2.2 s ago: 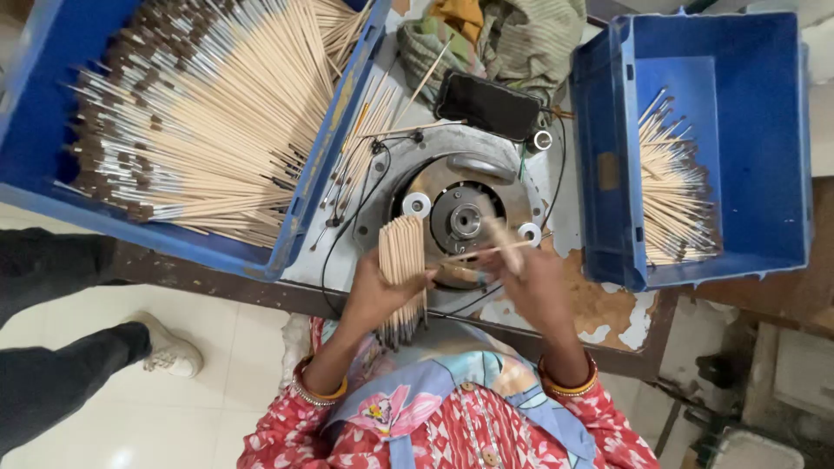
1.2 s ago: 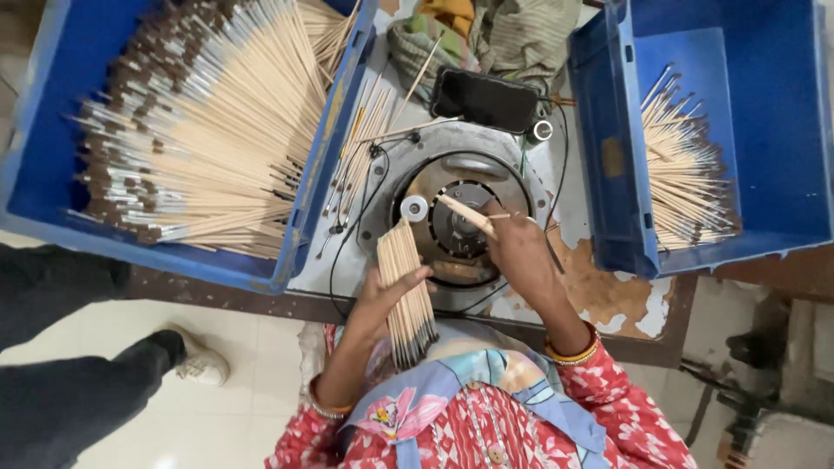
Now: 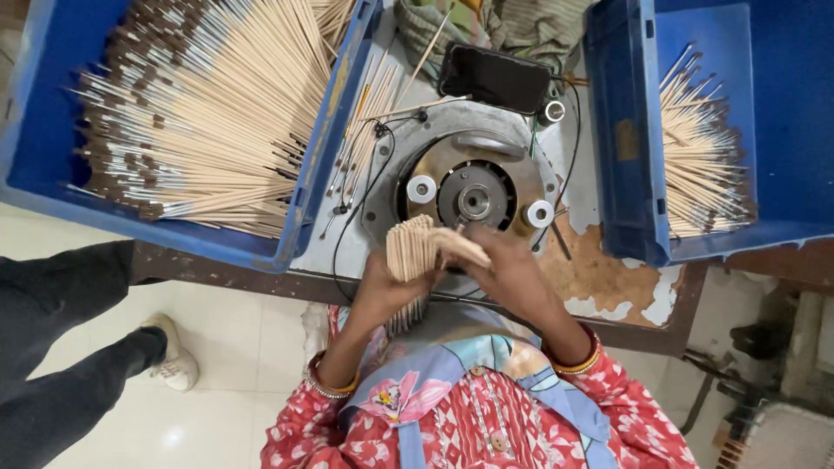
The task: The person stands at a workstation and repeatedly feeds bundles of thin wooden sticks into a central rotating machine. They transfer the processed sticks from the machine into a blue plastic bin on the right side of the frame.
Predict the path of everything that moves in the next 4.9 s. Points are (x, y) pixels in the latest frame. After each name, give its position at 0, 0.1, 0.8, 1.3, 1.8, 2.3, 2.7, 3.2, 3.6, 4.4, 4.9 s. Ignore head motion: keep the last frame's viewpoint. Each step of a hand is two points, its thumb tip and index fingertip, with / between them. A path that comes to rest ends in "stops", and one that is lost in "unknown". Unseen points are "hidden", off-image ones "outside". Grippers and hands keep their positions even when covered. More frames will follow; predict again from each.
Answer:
small bundle of wooden paintbrushes: (469, 250) (469, 257) (457, 257) (479, 206) (522, 209) (486, 225) (482, 205) (457, 267) (479, 208) (482, 207) (478, 248)
left hand: (434, 276)/(435, 257) (442, 270)/(438, 240) (437, 277)/(437, 257) (414, 268)/(413, 254) (428, 253)/(424, 242) (428, 264)/(424, 251) (421, 257)/(416, 245) (442, 275)/(439, 247) (412, 260)/(404, 245) (413, 258)/(404, 241) (434, 269)/(430, 245)
right hand: (460, 262)/(463, 243) (473, 267)/(472, 252) (462, 270)/(461, 256) (486, 212)/(486, 196) (511, 214)/(516, 199) (473, 229)/(475, 215) (496, 213)/(493, 194) (456, 275)/(453, 255) (489, 214)/(492, 192) (493, 214)/(496, 191) (484, 263)/(475, 234)

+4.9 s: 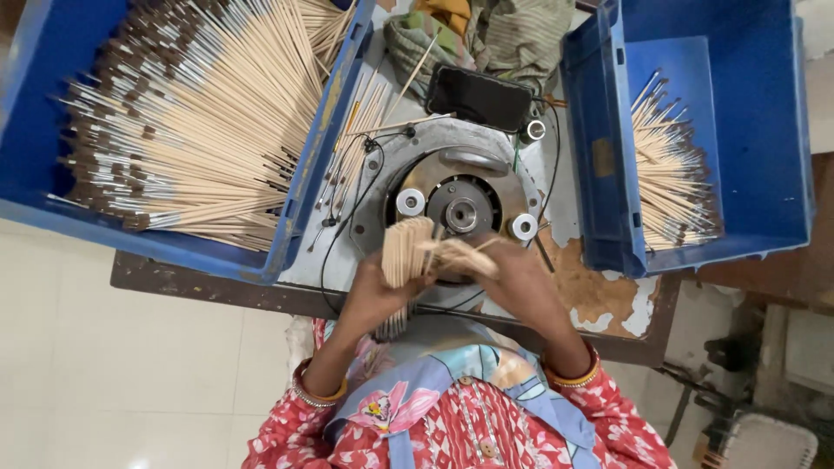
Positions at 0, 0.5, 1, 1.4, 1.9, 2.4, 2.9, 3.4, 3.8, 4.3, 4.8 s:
large bundle of wooden paintbrushes: (403, 270) (387, 282) (397, 285) (394, 281) (394, 280) (411, 272) (391, 283) (383, 269) (384, 284) (389, 278) (402, 272)
small bundle of wooden paintbrushes: (472, 259) (476, 215) (477, 222) (477, 236) (470, 215) (455, 271) (472, 216) (492, 221) (477, 219) (469, 218) (442, 274)
left hand: (429, 280)/(425, 256) (405, 274)/(402, 266) (414, 274)/(411, 263) (421, 284)/(415, 266) (409, 269)/(403, 252) (433, 285)/(434, 261) (407, 275)/(402, 258) (408, 262)/(406, 251) (408, 277)/(402, 263) (410, 269)/(406, 251) (430, 286)/(426, 271)
right hand: (477, 273)/(468, 245) (476, 220)/(473, 200) (492, 235)/(488, 214) (478, 246)/(468, 221) (484, 225)/(482, 197) (453, 280)/(456, 267) (477, 223)/(477, 206) (502, 231)/(499, 209) (477, 224)/(478, 210) (480, 227)/(480, 202) (439, 285)/(439, 268)

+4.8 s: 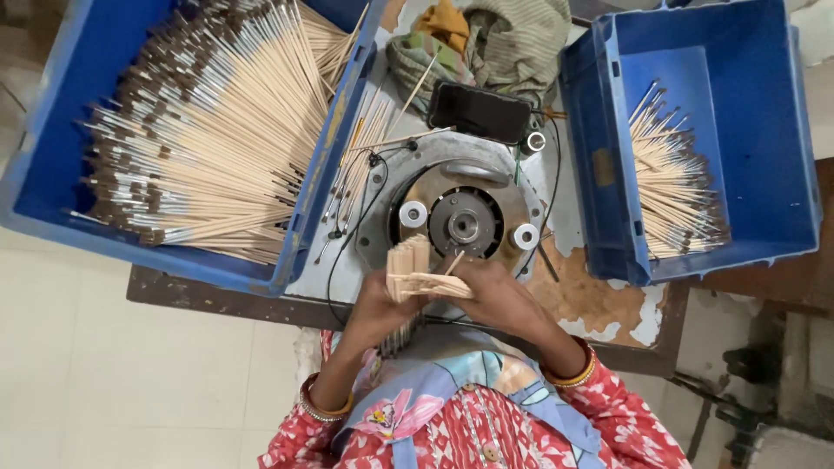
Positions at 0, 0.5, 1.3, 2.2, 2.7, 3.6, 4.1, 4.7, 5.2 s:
large bundle of wooden paintbrushes: (405, 284) (387, 297) (389, 295) (388, 288) (385, 278) (390, 283) (404, 285) (387, 291) (410, 296)
small bundle of wooden paintbrushes: (443, 285) (469, 231) (466, 224) (469, 226) (475, 224) (470, 222) (444, 291) (464, 225) (464, 291)
left hand: (432, 297)/(429, 282) (403, 286)/(402, 274) (401, 283)/(401, 273) (404, 279)/(401, 266) (405, 271)/(401, 258) (410, 271)/(406, 263) (430, 298)/(427, 274) (406, 285)/(402, 273) (438, 310)/(440, 279)
right hand: (440, 296)/(440, 279) (475, 233)/(478, 218) (471, 228)/(474, 213) (472, 232)/(475, 215) (493, 239)/(490, 217) (485, 232)/(484, 202) (446, 297)/(442, 283) (470, 230)/(468, 206) (462, 305)/(457, 288)

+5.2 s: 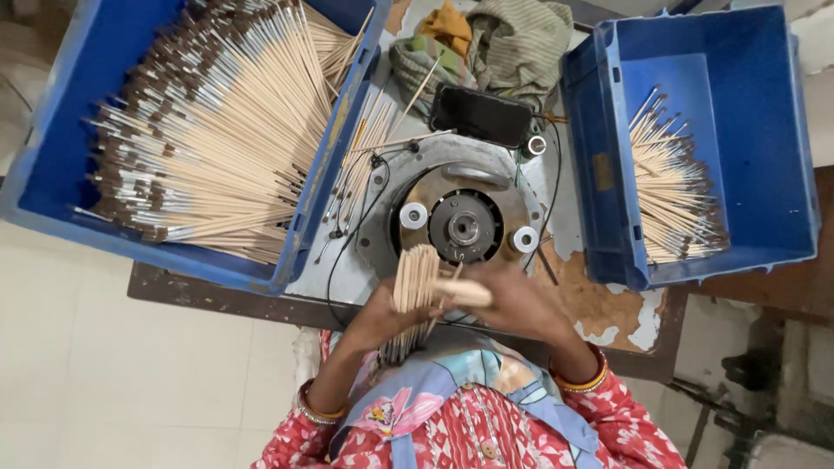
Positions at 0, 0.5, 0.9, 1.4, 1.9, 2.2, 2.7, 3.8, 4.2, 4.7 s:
large bundle of wooden paintbrushes: (412, 298) (391, 294) (405, 296) (389, 301) (396, 287) (392, 294) (400, 304) (382, 294) (374, 281) (362, 274)
small bundle of wooden paintbrushes: (465, 293) (473, 233) (452, 286) (470, 234) (490, 268) (471, 233) (486, 272) (486, 294) (684, 231) (674, 212)
left hand: (439, 312)/(441, 281) (406, 286)/(403, 272) (429, 308)/(429, 292) (403, 291)/(402, 279) (417, 285)/(413, 276) (412, 289)/(406, 274) (422, 305)/(418, 291) (407, 297)/(400, 278) (394, 272)/(393, 266) (379, 257)/(372, 254)
right hand: (464, 308)/(459, 291) (484, 240)/(483, 218) (454, 300)/(448, 282) (476, 241)/(481, 225) (478, 281)/(482, 262) (480, 244)/(483, 216) (458, 277)/(459, 276) (459, 308)/(464, 297) (653, 241)/(676, 213) (661, 225)/(670, 208)

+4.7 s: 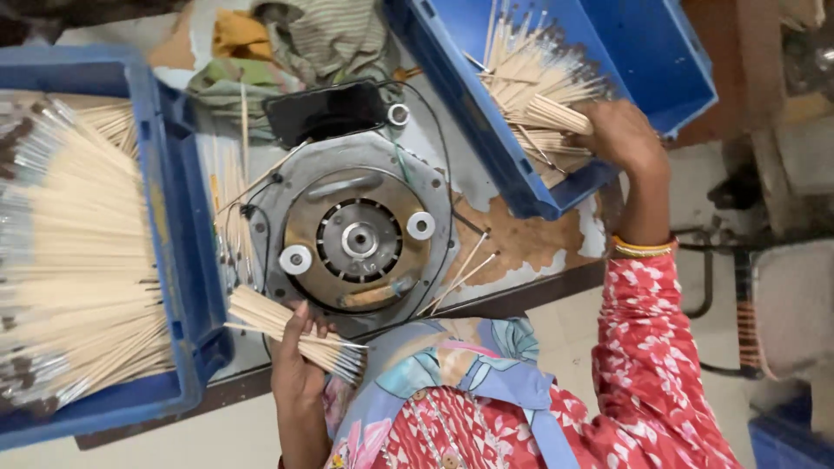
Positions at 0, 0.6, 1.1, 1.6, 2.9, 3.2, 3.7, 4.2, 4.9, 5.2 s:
large bundle of wooden paintbrushes: (294, 334) (281, 336) (272, 349) (264, 356) (284, 351) (297, 351) (301, 348) (311, 345) (311, 356) (311, 354)
small bundle of wooden paintbrushes: (573, 121) (582, 120) (562, 158) hidden hidden hidden hidden hidden hidden hidden
few loose wooden paintbrushes: (459, 275) (459, 275) (459, 275) (459, 275) (495, 274) (499, 256) (511, 249) (502, 242) (592, 131) hidden
left hand: (302, 309)/(297, 309) (286, 313)/(283, 311) (281, 326)/(278, 327) (281, 336)/(273, 332) (303, 339)/(289, 328) (313, 340)/(301, 328) (316, 335)/(304, 323) (331, 339)/(313, 318) (324, 349)/(317, 329) (334, 347)/(329, 332)
right hand: (567, 140)/(568, 119) (564, 127)/(555, 126) (559, 137)/(565, 110) (532, 230)/(537, 225) (491, 282)/(495, 275) (501, 255)/(505, 239) (508, 249)/(519, 238) (505, 243)/(508, 226) (582, 139)/(574, 136) (521, 168)/(521, 163)

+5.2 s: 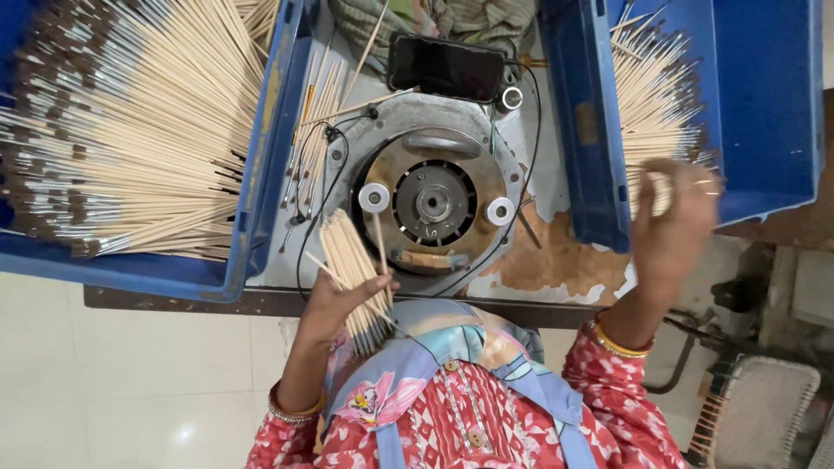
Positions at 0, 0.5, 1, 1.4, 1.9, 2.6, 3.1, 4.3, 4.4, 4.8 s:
large bundle of wooden paintbrushes: (354, 280) (369, 279) (357, 280) (368, 276) (360, 274) (370, 273) (385, 264) (355, 259) (358, 257) (353, 249)
thin bunch of wooden paintbrushes: hidden (461, 256) (459, 216) (447, 242) (463, 202) (452, 209) (451, 251) (432, 184) (440, 187) (457, 193)
left hand: (381, 282)/(377, 266) (393, 288)/(395, 271) (374, 272)/(377, 257) (396, 284)/(393, 266) (374, 266)/(378, 255) (387, 264)/(388, 250) (407, 278)/(402, 248) (370, 254)/(371, 240) (377, 255)/(376, 239) (377, 241)/(373, 227)
right hand: (646, 178)/(650, 173) (475, 250)/(469, 249) (458, 216)/(454, 209) (466, 226)/(456, 225) (456, 210)/(454, 205) (470, 214)/(466, 194) (458, 269)/(447, 259) (457, 194)/(452, 180) (452, 204)/(443, 187) (477, 208)/(467, 193)

